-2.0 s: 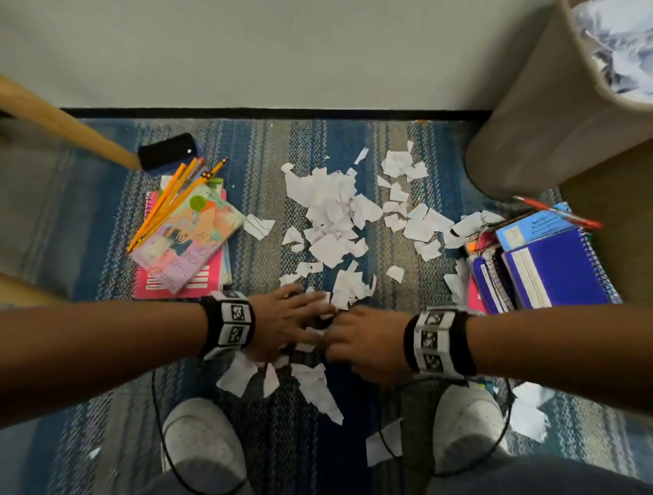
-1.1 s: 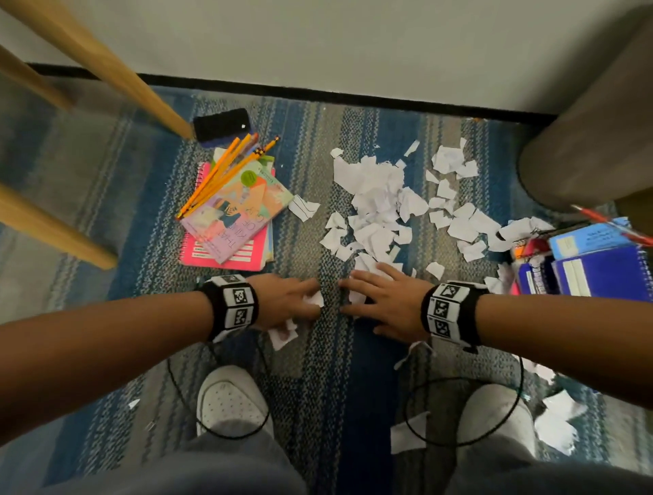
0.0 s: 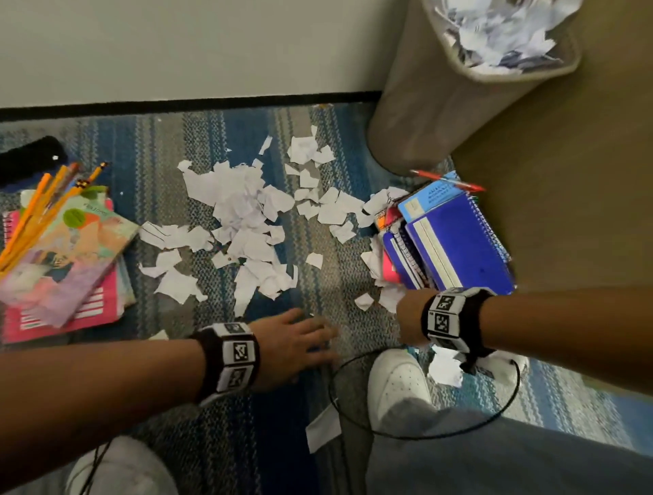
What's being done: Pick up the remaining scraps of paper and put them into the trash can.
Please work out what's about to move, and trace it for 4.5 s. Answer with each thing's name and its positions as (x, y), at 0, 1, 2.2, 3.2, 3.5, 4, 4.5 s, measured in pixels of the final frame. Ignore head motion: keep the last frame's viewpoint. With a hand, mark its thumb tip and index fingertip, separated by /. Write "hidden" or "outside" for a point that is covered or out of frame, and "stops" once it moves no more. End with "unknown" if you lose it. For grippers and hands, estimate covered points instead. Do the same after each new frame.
stack of notebooks with blue cover: (449, 245) (449, 245) (458, 235) (454, 250) stops
left hand: (285, 378)/(323, 348) (388, 279)/(387, 255) (345, 220)/(384, 200) (293, 283)/(311, 253) (302, 273)/(312, 249) (344, 268)/(369, 241) (363, 303)/(402, 284)
right hand: (406, 333)/(408, 320) (406, 288)/(384, 250) (415, 268)/(407, 236) (306, 314)/(337, 262) (312, 315)/(332, 264) (323, 312)/(324, 277) (450, 357)/(464, 347)

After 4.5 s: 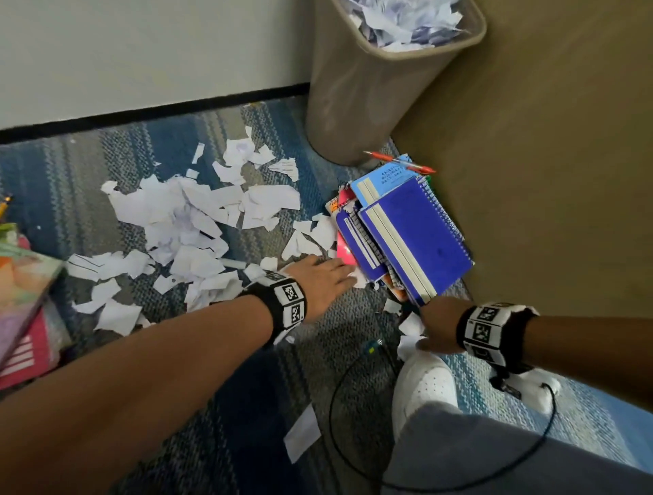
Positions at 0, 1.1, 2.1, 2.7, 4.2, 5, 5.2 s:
stack of notebooks with blue cover: (406, 235) (406, 235) (406, 219) (414, 243) (418, 249) stops
left hand: (323, 302)/(360, 275) (279, 468)/(310, 411) (313, 234)/(312, 198) (346, 230)/(342, 193) (357, 229)/(352, 229) (350, 299)/(364, 270) (316, 283)/(325, 269)
right hand: (416, 339)/(429, 326) (376, 330)/(392, 329) (321, 244)/(317, 211) (358, 235)/(360, 215) (369, 233)/(368, 218) stops

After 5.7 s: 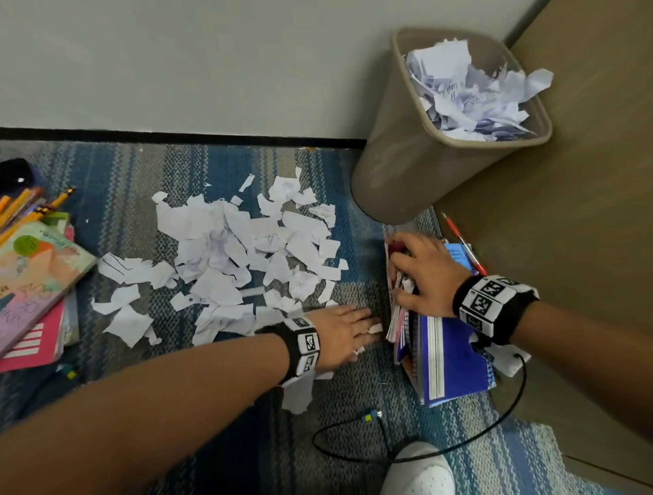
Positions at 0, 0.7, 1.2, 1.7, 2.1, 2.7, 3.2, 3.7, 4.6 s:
pile of white paper scraps: (230, 253) (230, 253) (252, 262) (236, 256) (246, 255) (224, 265) (219, 265) (200, 270) (226, 222)
stack of notebooks with blue cover: (443, 325) (436, 329) (434, 309) stops
left hand: (356, 354)/(377, 328) (341, 400)/(369, 375) (243, 278)/(267, 257) (193, 192)/(174, 165) (250, 224)/(239, 199) (211, 226)/(193, 202) (183, 267)/(148, 248) (201, 319)/(183, 227) (195, 232)/(200, 232)
right hand: (396, 298)/(397, 280) (376, 300)/(381, 278) (326, 273)/(324, 242) (298, 202)/(318, 174) (253, 203)/(270, 175) (253, 225)/(264, 201) (270, 242)/(300, 220) (253, 320)/(259, 223) (267, 231)/(273, 221)

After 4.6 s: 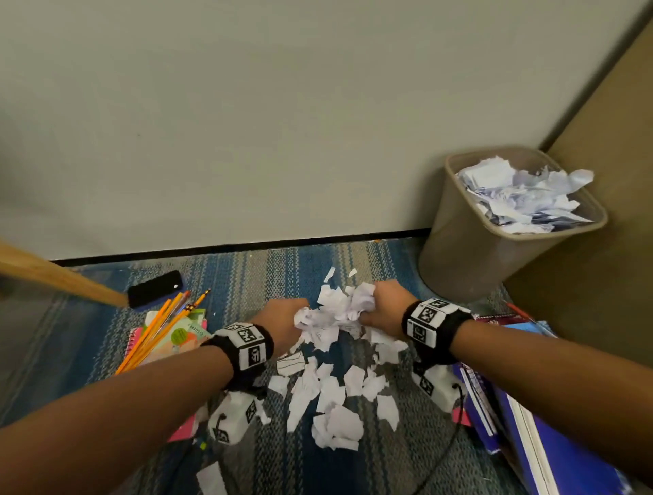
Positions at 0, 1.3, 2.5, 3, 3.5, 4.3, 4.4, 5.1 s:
pile of white paper scraps: (335, 311) (500, 191) hidden hidden hidden hidden hidden hidden
bunch of white paper scraps: (332, 403) (332, 403) (332, 403) (332, 403) (317, 366) (316, 367) (314, 363) (325, 361)
left hand: (302, 319)/(304, 318) (487, 232)/(479, 191) (336, 253)/(335, 257) (279, 408)/(260, 359) (185, 437)/(171, 446) (227, 452)/(200, 473) (209, 453)/(190, 470) outside
right hand: (358, 315)/(361, 306) (485, 224)/(489, 207) (397, 224)/(398, 222) (352, 360)/(390, 324) (309, 384)/(335, 330) (312, 373)/(331, 329) (315, 373)/(333, 330) (345, 355)/(365, 320)

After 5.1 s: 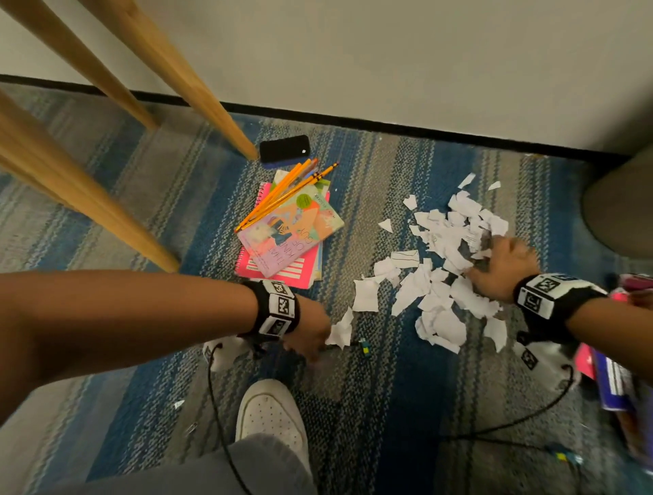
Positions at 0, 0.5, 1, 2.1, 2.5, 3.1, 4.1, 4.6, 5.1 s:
bunch of white paper scraps: (444, 267) (435, 266) (435, 260) (450, 294) (423, 284) (434, 292) (462, 239) outside outside
left hand: (319, 359)/(297, 352) (399, 257)/(392, 236) (444, 254)/(431, 216) (471, 258)/(479, 249) (424, 238)/(412, 210) (439, 322)/(410, 242) (469, 234)/(476, 226) outside outside
right hand: (464, 268)/(495, 241) (490, 251)/(515, 225) (447, 245)/(467, 215) (506, 273)/(497, 256) (465, 275)/(480, 241) (458, 314)/(500, 264) (492, 239)/(488, 235) outside outside

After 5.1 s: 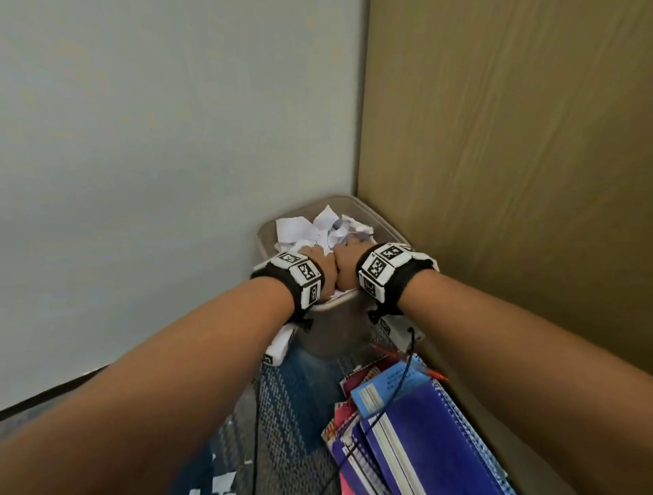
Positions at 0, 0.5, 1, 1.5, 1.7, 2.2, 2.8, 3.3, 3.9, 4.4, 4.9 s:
bunch of white paper scraps: (335, 243) (332, 222) hidden hidden hidden hidden hidden hidden hidden hidden hidden
small handful of white paper scraps: (222, 483) (222, 483) (222, 483) (222, 483) (222, 483) (222, 483) (222, 483) (222, 483) outside outside outside
left hand: (335, 280)/(328, 263) (330, 257)/(332, 219) (305, 190)/(310, 192) (186, 402)/(190, 401) outside/(188, 447) outside/(175, 472) outside outside outside outside outside
right hand: (337, 284)/(338, 253) (324, 259)/(332, 230) (319, 191)/(324, 190) (310, 400)/(322, 387) (315, 378)/(336, 366) (325, 381)/(329, 375) (331, 392)/(338, 386) outside/(238, 457) outside outside outside

